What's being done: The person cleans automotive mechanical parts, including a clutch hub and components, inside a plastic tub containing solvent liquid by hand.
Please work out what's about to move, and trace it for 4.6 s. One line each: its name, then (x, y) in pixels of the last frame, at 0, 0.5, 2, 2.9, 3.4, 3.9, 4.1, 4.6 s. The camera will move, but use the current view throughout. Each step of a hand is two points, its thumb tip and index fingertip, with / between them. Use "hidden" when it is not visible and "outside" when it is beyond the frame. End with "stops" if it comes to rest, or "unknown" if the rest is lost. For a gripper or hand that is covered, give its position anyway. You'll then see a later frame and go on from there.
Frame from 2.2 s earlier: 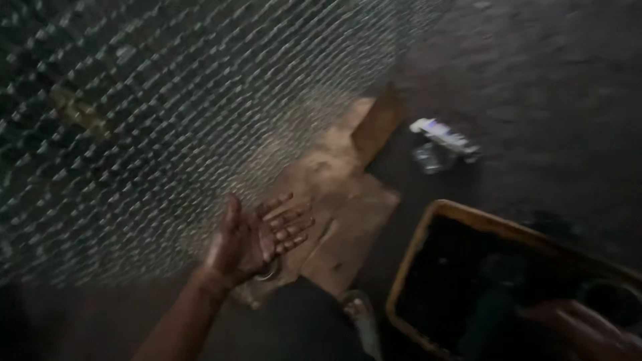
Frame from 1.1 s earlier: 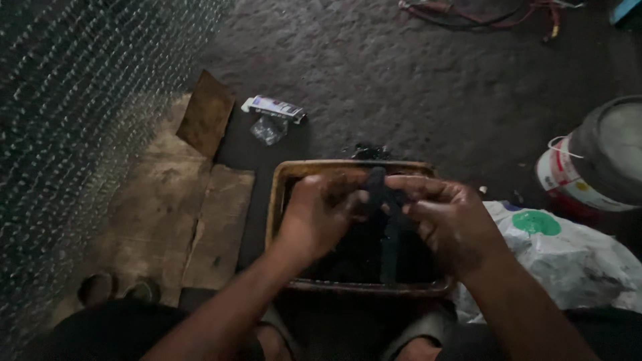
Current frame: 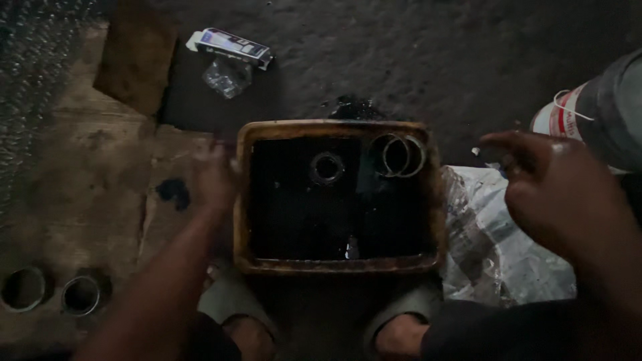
metal roller bearing: (326, 167) (326, 167) (326, 167) (322, 170) (345, 164) (336, 123) (319, 137) (313, 161)
black oily cleaning rag: (509, 162) hidden (420, 166) (408, 169) (414, 150) (382, 181) hidden hidden
left hand: (230, 168)/(222, 159) (368, 191)/(351, 185) (323, 185)/(314, 173) (331, 181)/(330, 178) (329, 140)/(338, 147) (298, 88)/(326, 99) (281, 100)/(302, 112) (297, 132)/(319, 138)
right hand: (521, 184)/(498, 147) (518, 214)/(497, 184) (407, 175)/(402, 158) (383, 181)/(381, 165) (394, 160)/(391, 141) (392, 168)/(390, 160) (382, 196)/(381, 189) (369, 226)/(379, 217)

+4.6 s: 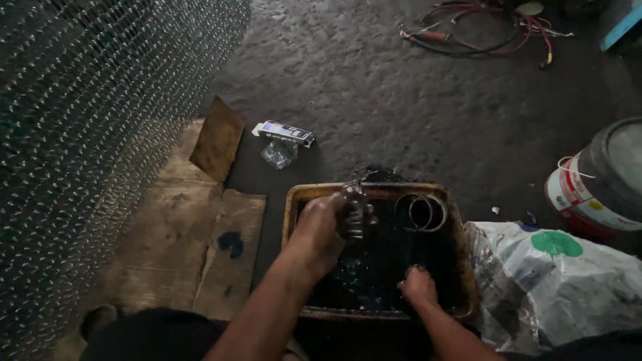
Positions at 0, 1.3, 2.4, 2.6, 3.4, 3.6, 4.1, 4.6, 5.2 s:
metal roller bearing: (353, 214) (381, 210) (390, 204) (390, 203) (402, 211) stops
black oily cleaning rag: hidden (411, 189) (425, 186) (432, 183) (436, 190) (436, 193) (431, 194) stops
left hand: (342, 192)/(358, 197) (389, 211)/(391, 221) (395, 218)/(402, 213) (399, 217)/(405, 210) (408, 218)/(414, 224) (416, 229)/(420, 220) (398, 235)/(410, 227) (405, 236)/(415, 224) (410, 237)/(415, 228)
right hand: (400, 286)/(409, 277) (401, 199)/(409, 165) (407, 198)/(405, 188) (412, 194)/(412, 187) (414, 200)/(412, 195) (418, 204)/(413, 194) (416, 205)/(406, 191) (409, 204)/(400, 189) (410, 204)/(402, 194)

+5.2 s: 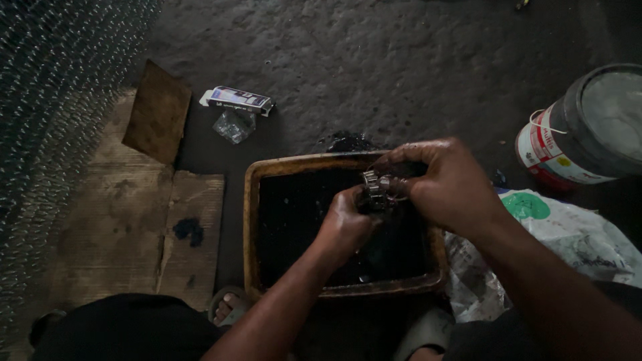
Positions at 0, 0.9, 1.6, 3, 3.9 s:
metal roller bearing: (374, 191) (365, 196) (361, 179) (363, 191) (348, 174)
black oily cleaning rag: (403, 170) (416, 166) hidden hidden hidden
left hand: (383, 215)/(388, 204) (339, 173)/(368, 180) (348, 175)/(337, 155) (335, 171)/(361, 162) (323, 151)/(351, 144)
right hand: (385, 184)/(375, 172) (393, 175)/(392, 172) (384, 190)/(386, 185) (361, 226)/(378, 163) (393, 173)/(390, 170)

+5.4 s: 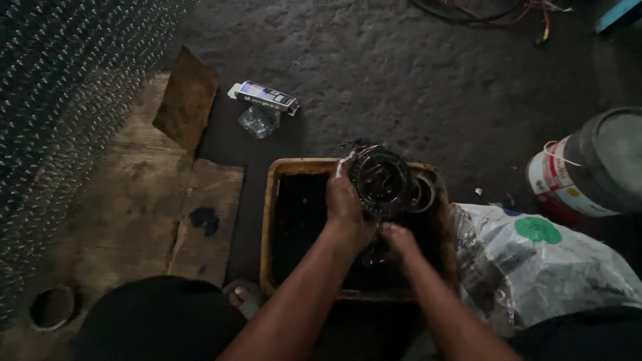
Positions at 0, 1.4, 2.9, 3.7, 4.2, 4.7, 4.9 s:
metal roller bearing: (380, 183) (413, 198) (390, 191) (390, 192) (391, 194) stops
black oily cleaning rag: hidden (441, 152) (443, 172) stops
left hand: (349, 158)/(369, 150) (402, 219)/(396, 202) (398, 207)/(389, 191) (394, 190)/(376, 191) (394, 190)/(386, 195) (396, 194)/(394, 196) (405, 211)/(404, 199)
right hand: (378, 231)/(376, 227) (427, 173)/(419, 154) (424, 190)/(408, 177) (418, 186)/(407, 174) (426, 186)/(410, 173) stops

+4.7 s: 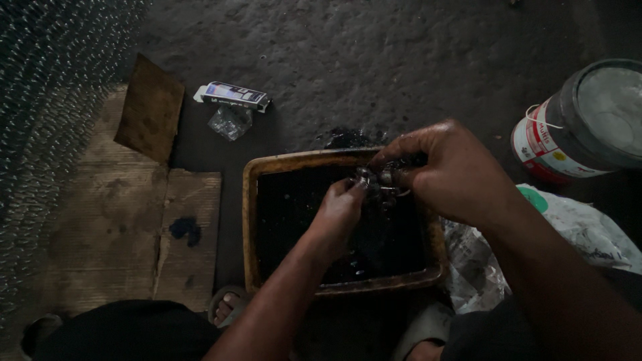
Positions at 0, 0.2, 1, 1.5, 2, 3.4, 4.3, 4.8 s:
metal roller bearing: (368, 187) (369, 186) (371, 186) (372, 188) (365, 189) (347, 175) (363, 193) (365, 206)
black oily cleaning rag: (407, 161) (406, 162) (407, 161) (409, 159) (407, 162) (403, 168) (394, 174) (371, 157)
left hand: (370, 185)/(370, 186) (380, 201)/(380, 188) (372, 196)/(361, 189) (386, 207)/(381, 188) (366, 176)/(377, 179) (370, 187)/(362, 177) (347, 163)/(381, 183) (349, 178)/(360, 188)
right hand: (394, 178)/(374, 162) (393, 179)/(373, 161) (391, 178)/(373, 163) (401, 174)/(380, 160) (403, 179)/(391, 166) (402, 174)/(393, 162) (389, 181)/(383, 177) (366, 159)/(376, 187)

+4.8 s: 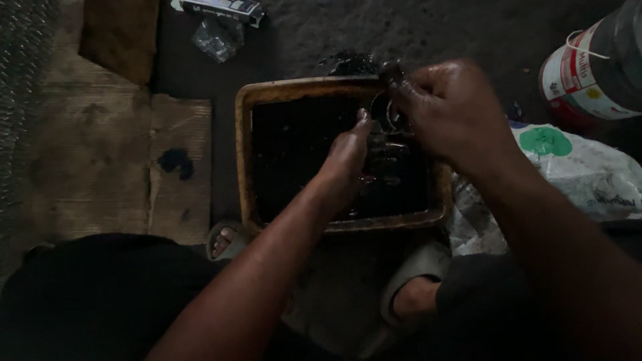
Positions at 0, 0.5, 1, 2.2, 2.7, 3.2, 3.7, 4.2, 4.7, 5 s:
metal roller bearing: (377, 146) (382, 143) (388, 138) (387, 140) (391, 138) (392, 134) (395, 137) (394, 136) (393, 131) (401, 126)
black oily cleaning rag: (395, 80) (402, 109) (412, 111) (423, 86) (427, 83) (428, 79) (430, 81) (427, 75) (437, 82) (460, 82)
left hand: (362, 112)/(371, 126) (371, 115)/(370, 131) (392, 160)/(385, 145) (397, 148)/(398, 146) (404, 164)/(406, 151) (404, 168)/(409, 148) (405, 169)/(409, 149) (408, 166)/(401, 148) (407, 163)/(415, 145) (415, 162)/(417, 132)
right hand: (388, 82)/(397, 121) (406, 85)/(400, 71) (414, 62)/(401, 82) (417, 55)/(419, 39) (401, 74)/(426, 24) outside/(417, 95) (407, 68)/(423, 50) outside/(434, 89) outside/(442, 83) (490, 50)/(459, 62)

